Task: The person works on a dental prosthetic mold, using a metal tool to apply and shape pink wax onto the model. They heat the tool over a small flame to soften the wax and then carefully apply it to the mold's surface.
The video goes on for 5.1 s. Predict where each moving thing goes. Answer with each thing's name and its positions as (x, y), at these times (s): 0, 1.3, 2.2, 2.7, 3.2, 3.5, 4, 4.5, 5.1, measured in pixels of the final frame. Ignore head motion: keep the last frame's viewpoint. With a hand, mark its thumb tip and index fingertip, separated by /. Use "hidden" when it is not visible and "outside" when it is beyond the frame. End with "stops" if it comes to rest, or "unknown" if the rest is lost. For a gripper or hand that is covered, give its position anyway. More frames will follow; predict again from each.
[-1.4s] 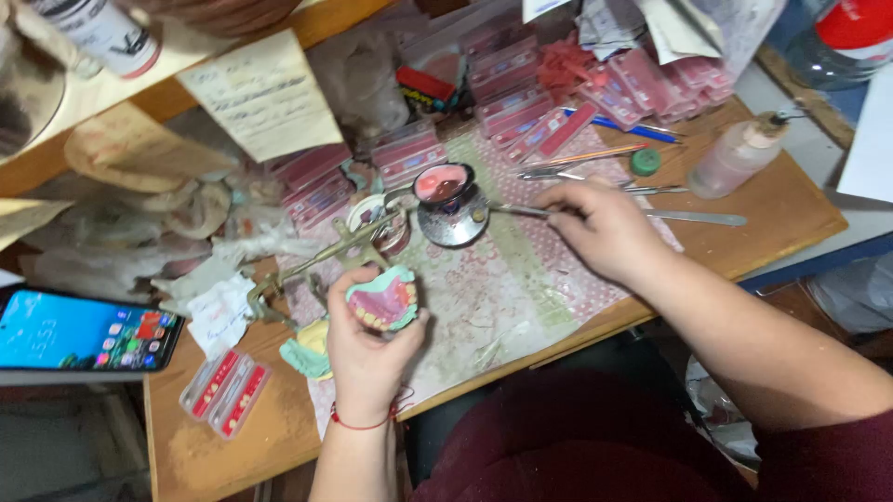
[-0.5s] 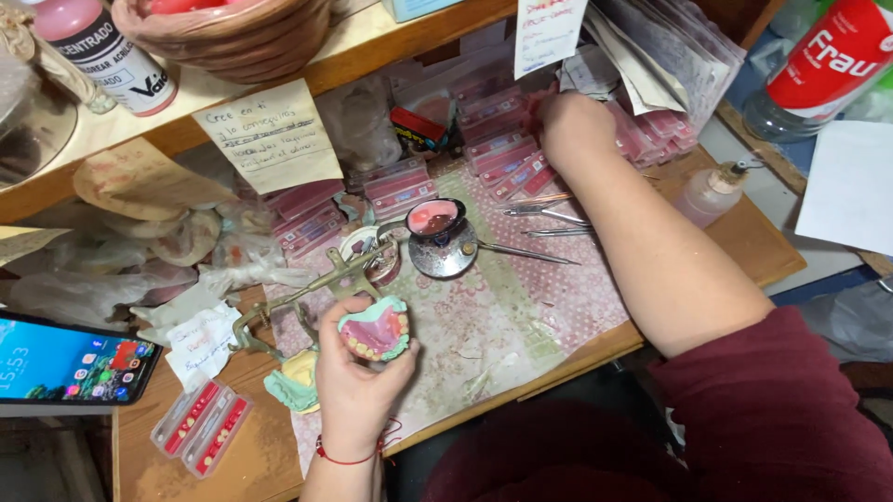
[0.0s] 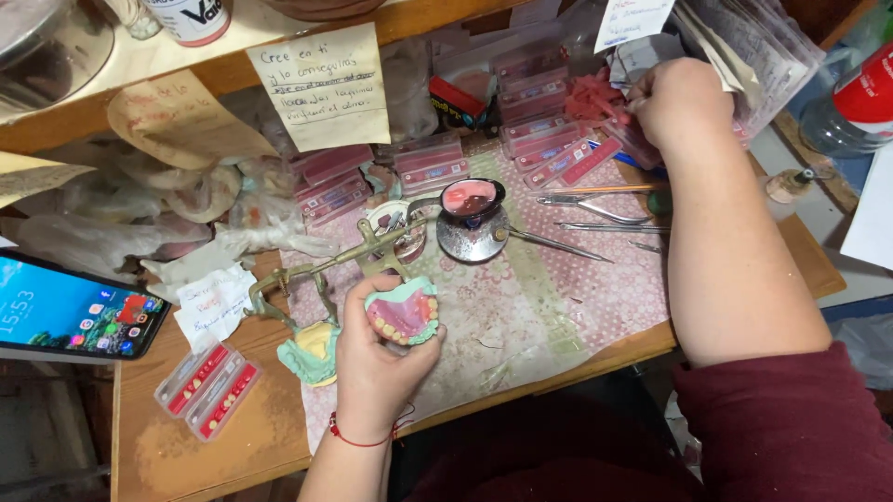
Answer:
green dental cast with pink wax, teeth and attached brass arm: (402, 311) (402, 312) (406, 310) (369, 309) (304, 334) (341, 318) (360, 322) (370, 324) (396, 309)
left hand: (439, 333)/(397, 286) (440, 335)/(395, 287) (442, 333)/(397, 286) (416, 320)/(361, 286) (361, 326)/(290, 311) (386, 316)/(308, 301) (408, 320)/(349, 298) (416, 324)/(356, 300) (423, 329)/(381, 284)
right hand: (640, 107)/(637, 118) (631, 104)/(647, 103) (494, 178)/(486, 177) (595, 129)/(578, 118) (443, 457)/(401, 400) (398, 387)/(413, 294) (578, 371)/(628, 291) (830, 347)/(838, 348) (575, 259)/(575, 254)

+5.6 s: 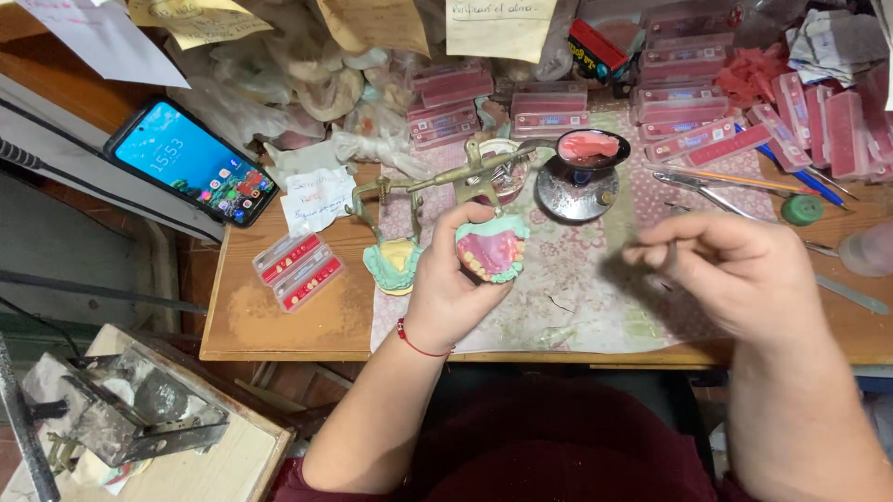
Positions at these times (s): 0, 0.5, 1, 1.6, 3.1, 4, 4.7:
metal wax spatula: (670, 247) (678, 191) (698, 192) (698, 188) (695, 174) (619, 233) (610, 234)
right hand: (653, 257)/(642, 239) (684, 181)/(651, 178) (689, 176)/(657, 170) (693, 177)/(661, 171) (714, 161)/(689, 164) (641, 234)/(619, 229) (631, 238)/(605, 233)

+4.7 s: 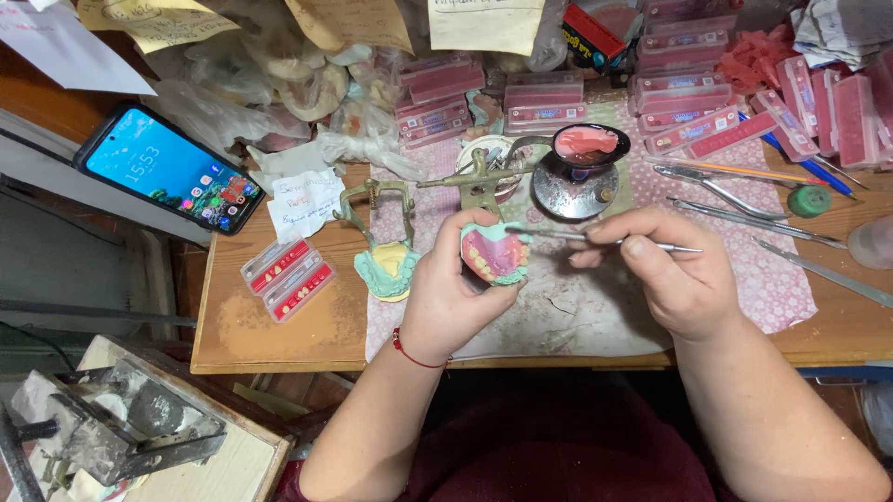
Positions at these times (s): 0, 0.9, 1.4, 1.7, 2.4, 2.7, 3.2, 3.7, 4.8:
metal wax spatula: (604, 238) (680, 204) (692, 172) (690, 175) (607, 251) (617, 241) (690, 172) (617, 249) (693, 179)
right hand: (626, 243)/(599, 237) (709, 206)/(673, 193) (718, 154)/(684, 160) (714, 158)/(683, 163) (627, 259)/(602, 253) (643, 251)/(614, 241) (718, 155)/(685, 161) (638, 255)/(608, 250) (722, 162)/(686, 168)

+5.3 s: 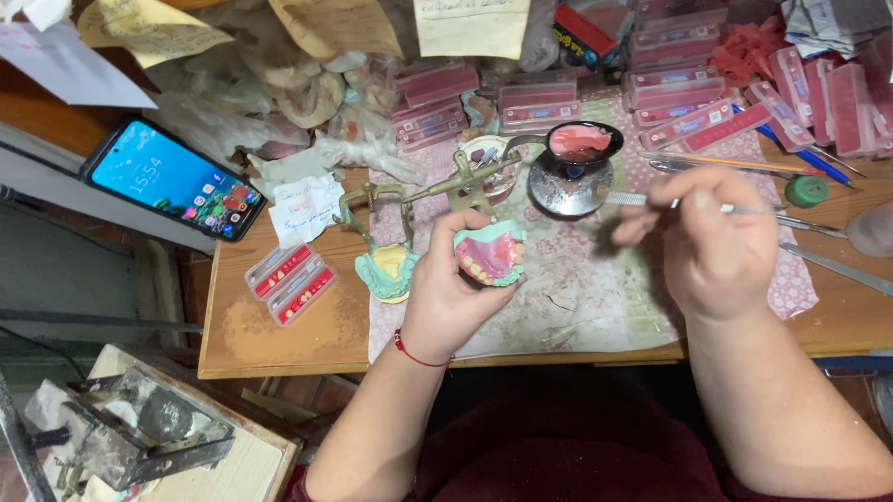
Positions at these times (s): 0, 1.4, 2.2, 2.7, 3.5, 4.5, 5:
metal wax spatula: (677, 205) (601, 276) (676, 172) (602, 251) (599, 272) (683, 180) (588, 261)
right hand: (694, 194)/(663, 196) (622, 284)/(594, 280) (704, 152)/(673, 161) (622, 262)/(598, 252) (620, 278)/(594, 275) (703, 171)/(676, 172) (610, 275)/(581, 263)

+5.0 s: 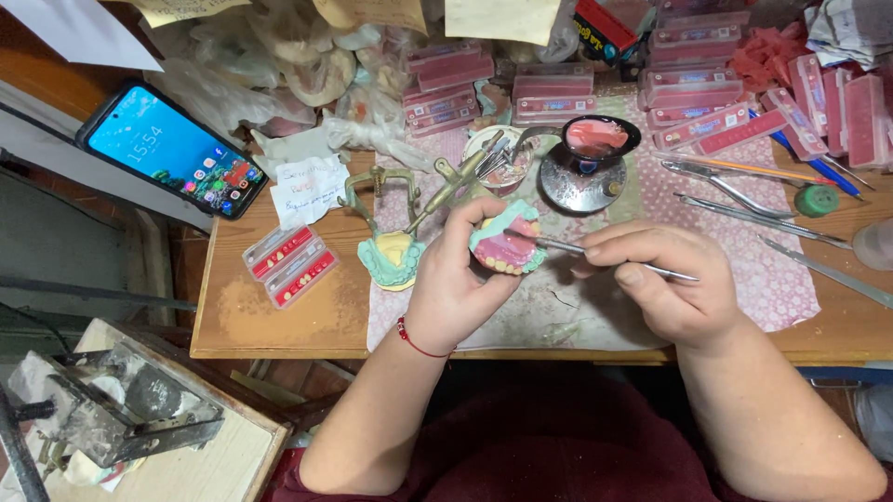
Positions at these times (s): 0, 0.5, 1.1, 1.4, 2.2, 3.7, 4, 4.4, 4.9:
metal wax spatula: (603, 255) (618, 261) (699, 177) (695, 176) (624, 277) (628, 260) (615, 270) (622, 261) (709, 190)
right hand: (626, 270)/(595, 257) (642, 269)/(612, 262) (723, 166)/(693, 167) (726, 164)/(695, 167) (647, 286)/(615, 281) (657, 268)/(619, 260) (644, 277)/(609, 271) (648, 271)/(618, 263) (730, 185)/(697, 180)

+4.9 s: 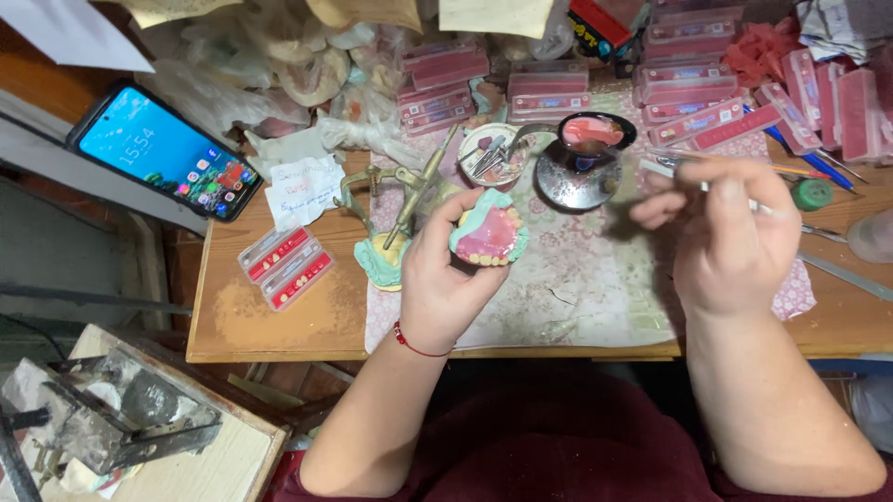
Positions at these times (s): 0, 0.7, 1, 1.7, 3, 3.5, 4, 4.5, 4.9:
metal wax spatula: (700, 185) (670, 225) (619, 249) (603, 271) (691, 173) (646, 254) (596, 285) (696, 173) (684, 176)
right hand: (721, 180)/(689, 175) (685, 220)/(654, 222) (642, 256)/(615, 249) (629, 285)/(592, 272) (716, 158)/(684, 162) (668, 260)/(633, 247) (614, 295)/(586, 287) (721, 158)/(688, 162) (714, 165)/(685, 167)

